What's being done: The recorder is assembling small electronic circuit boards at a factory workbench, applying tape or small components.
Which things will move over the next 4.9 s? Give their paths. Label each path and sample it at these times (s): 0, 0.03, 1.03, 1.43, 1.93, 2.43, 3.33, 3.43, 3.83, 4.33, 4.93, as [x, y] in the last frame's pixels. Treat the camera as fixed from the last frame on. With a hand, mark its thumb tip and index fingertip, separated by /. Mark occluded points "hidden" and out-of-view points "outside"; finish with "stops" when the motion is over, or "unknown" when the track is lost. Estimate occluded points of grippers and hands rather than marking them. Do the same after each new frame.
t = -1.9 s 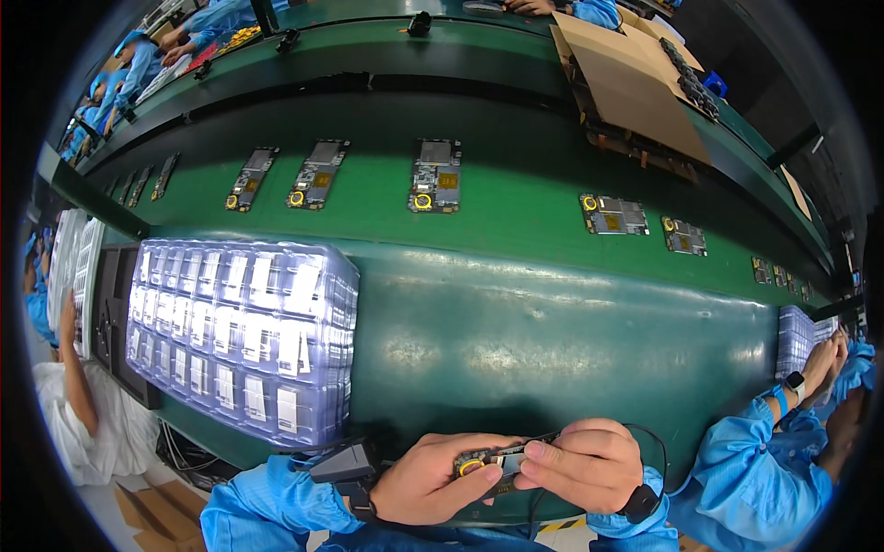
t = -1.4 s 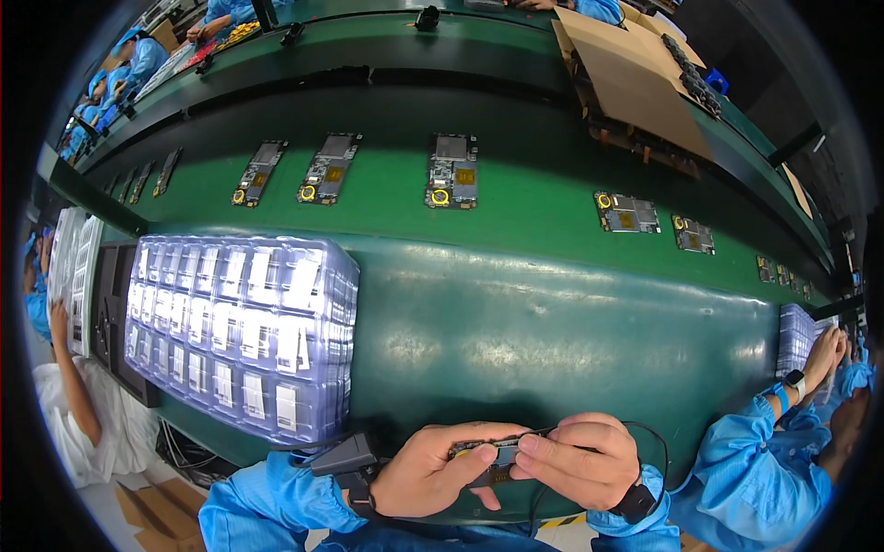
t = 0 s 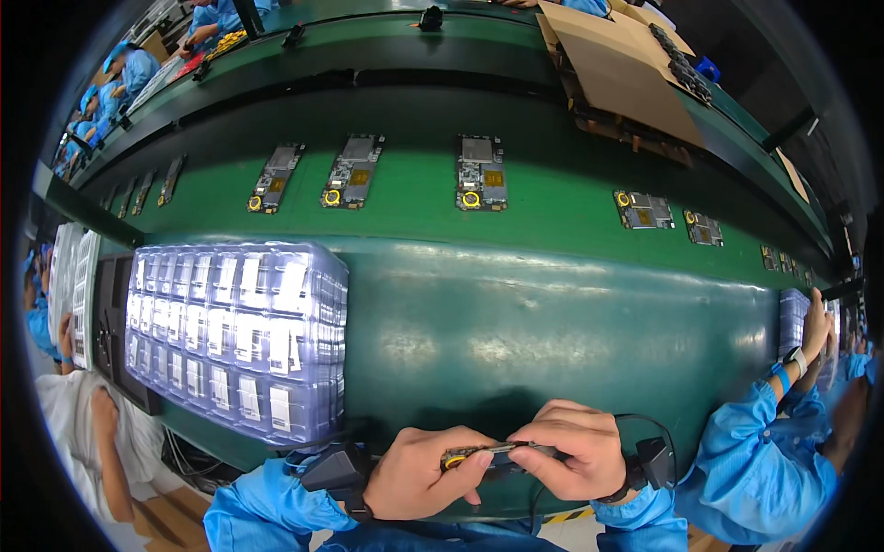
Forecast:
circuit board with yellow ring: [490, 454] [490, 453] [525, 363] [562, 262] [564, 258] [468, 179] [499, 167] stops
circuit board with yellow ring: [352, 171] [352, 171] [352, 171] [352, 171] [407, 184] [489, 413] [492, 403] [492, 402] [493, 397] [495, 390] [503, 380]
small metal shield cover: [500, 450] [499, 449] [531, 365] [579, 262] [577, 256] [466, 170] hidden hidden hidden hidden hidden
small metal shield cover: hidden hidden hidden hidden hidden hidden hidden hidden [337, 398] [501, 391] [506, 389]
left hand: [490, 458]/[496, 446] [489, 457]/[495, 444] [476, 386]/[463, 330] [471, 224]/[436, 190] [425, 204]/[388, 175] [443, 367]/[462, 346] [513, 344]/[510, 323] [514, 345]/[511, 323] [505, 362]/[508, 344] [494, 384]/[503, 351] [476, 393]/[476, 353]
right hand: [515, 454]/[514, 434] [515, 453]/[514, 433] [551, 367]/[545, 346] [589, 286]/[591, 264] [605, 265]/[602, 252] [504, 166]/[496, 162] [167, 298]/[165, 295] [163, 292]/[160, 290] [335, 393]/[326, 381] [511, 411]/[502, 389] [525, 406]/[520, 393]

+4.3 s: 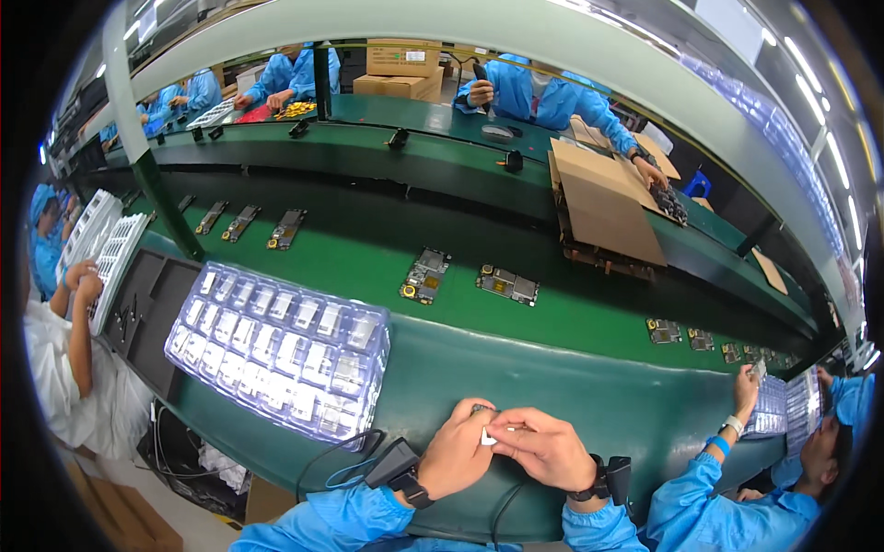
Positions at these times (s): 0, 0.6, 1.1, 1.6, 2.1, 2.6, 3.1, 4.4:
circuit board with yellow ring: [486, 418] [493, 413] [486, 421] [486, 425] [482, 424] [470, 427] [463, 420] [455, 418]
small metal shield cover: [489, 435] [492, 439] [487, 448] [487, 448] [484, 447] [471, 449] [466, 442] [457, 439]
left hand: [483, 437]/[493, 412] [469, 438]/[473, 411] [477, 452]/[475, 421] [480, 458]/[478, 426] [477, 456]/[475, 425] [466, 453]/[463, 428] [449, 444]/[444, 420] [444, 447]/[439, 428]
right hand: [494, 452]/[490, 432] [506, 454]/[503, 440] [505, 462]/[497, 449] [504, 464]/[496, 451] [501, 464]/[493, 452] [487, 464]/[482, 453] [480, 454]/[484, 438] [465, 445]/[476, 435]

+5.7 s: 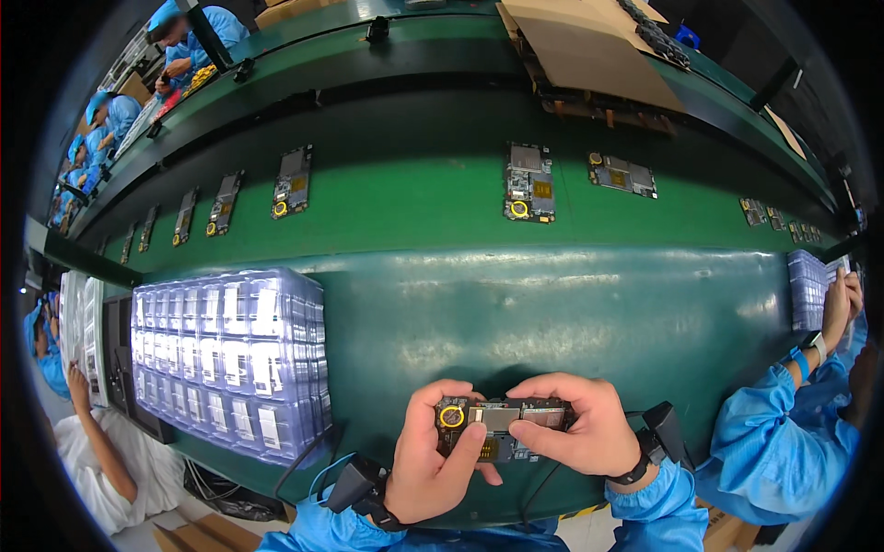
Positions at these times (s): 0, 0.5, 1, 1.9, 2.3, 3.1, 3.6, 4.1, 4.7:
circuit board with yellow ring: [503, 426] [494, 422] [491, 415] [438, 418] [384, 389] [432, 181] [178, 331] stops
small metal shield cover: [500, 417] [499, 420] [494, 423] [482, 381] [453, 339] [462, 168] hidden hidden hidden
left hand: [479, 428]/[462, 383] [477, 424]/[468, 379] [475, 431]/[469, 391] [469, 385]/[461, 355] [449, 346]/[421, 313] [467, 349]/[427, 305] [494, 356]/[487, 325] [533, 346]/[520, 315] [526, 333]/[515, 299]
right hand: [517, 429]/[513, 396] [519, 423]/[508, 398] [517, 426]/[510, 405] [496, 394]/[497, 350] [477, 382]/[436, 321] [477, 207]/[461, 147] [272, 342]/[256, 325] [180, 340]/[175, 342] [168, 366]/[164, 363]

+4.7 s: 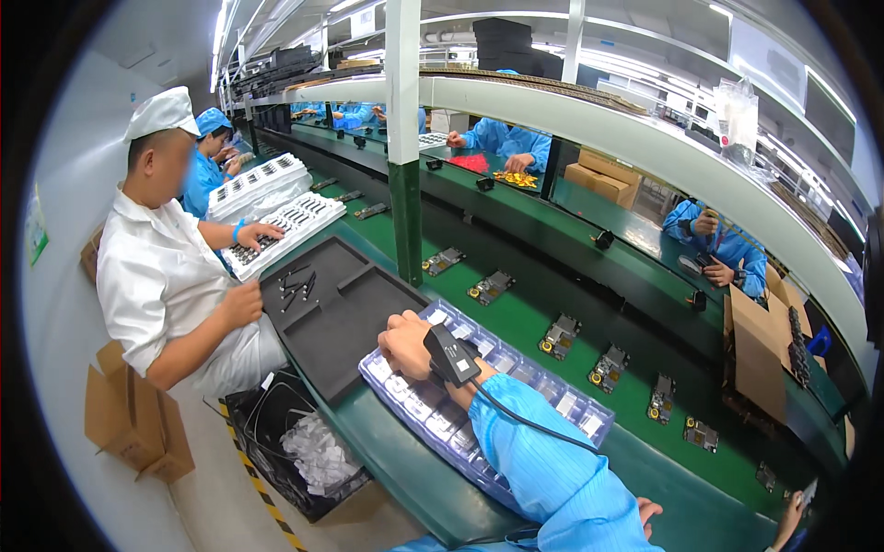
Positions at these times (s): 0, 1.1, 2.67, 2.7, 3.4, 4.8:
stack of clear plastic trays: [477, 403] [479, 408] [463, 424] [463, 424] [464, 441] [464, 415]
left hand: [649, 524]/[658, 503] [374, 365]/[361, 341] [344, 497]/[335, 476] [347, 504]/[344, 487] [395, 465]/[393, 436] outside
right hand: [396, 363]/[391, 355] [542, 497]/[582, 464] [569, 394]/[578, 366] [565, 384]/[575, 355] [570, 467]/[585, 436] [589, 514]/[598, 499]

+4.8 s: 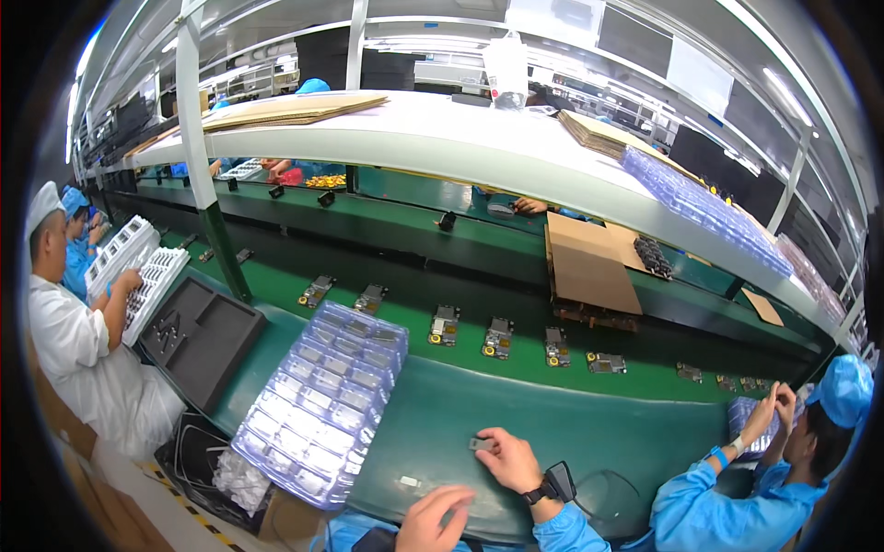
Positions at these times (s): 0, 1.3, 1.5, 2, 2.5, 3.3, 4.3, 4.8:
circuit board with yellow ring: [497, 337] [497, 337] [497, 337] [525, 338] [518, 350] [471, 447] [455, 380] [440, 375]
small metal shield cover: [481, 443] [520, 421] [528, 416] [524, 427] [558, 398] [557, 414] [549, 366] [582, 376]
left hand: [465, 507]/[468, 492] [519, 476]/[524, 466] [524, 444]/[528, 433] [520, 356]/[503, 342] [502, 379]/[500, 357] [444, 485]/[444, 457] [450, 387]/[448, 370] [432, 380]/[426, 361]
right hand: [477, 453]/[480, 437] [521, 429]/[527, 418] [527, 423]/[532, 415] [530, 430]/[534, 425] [559, 413]/[562, 400] [552, 431]/[559, 410] [549, 385]/[556, 371] [581, 394]/[586, 381]

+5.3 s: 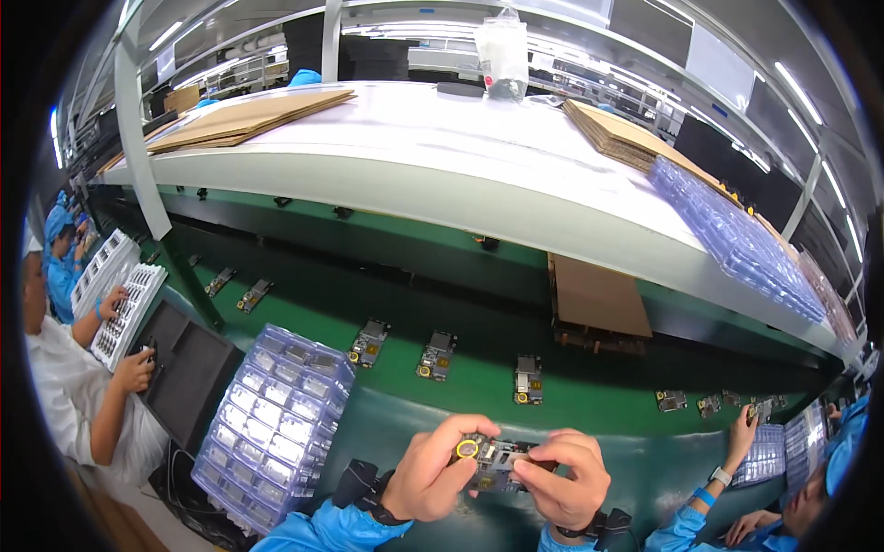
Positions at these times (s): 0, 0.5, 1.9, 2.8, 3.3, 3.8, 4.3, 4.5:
left hand: [469, 458]/[489, 431] [476, 464]/[489, 438] [479, 469]/[483, 454] [473, 461]/[476, 449] [491, 454]/[495, 437] [494, 451]/[495, 433] [485, 449]/[491, 435] [487, 447]/[490, 432]
right hand: [506, 477]/[514, 465] [511, 474]/[506, 465] [504, 485]/[497, 473] [492, 471]/[500, 456] [508, 456]/[511, 438] [507, 458]/[512, 436] [506, 458]/[512, 439] [506, 451]/[512, 433]

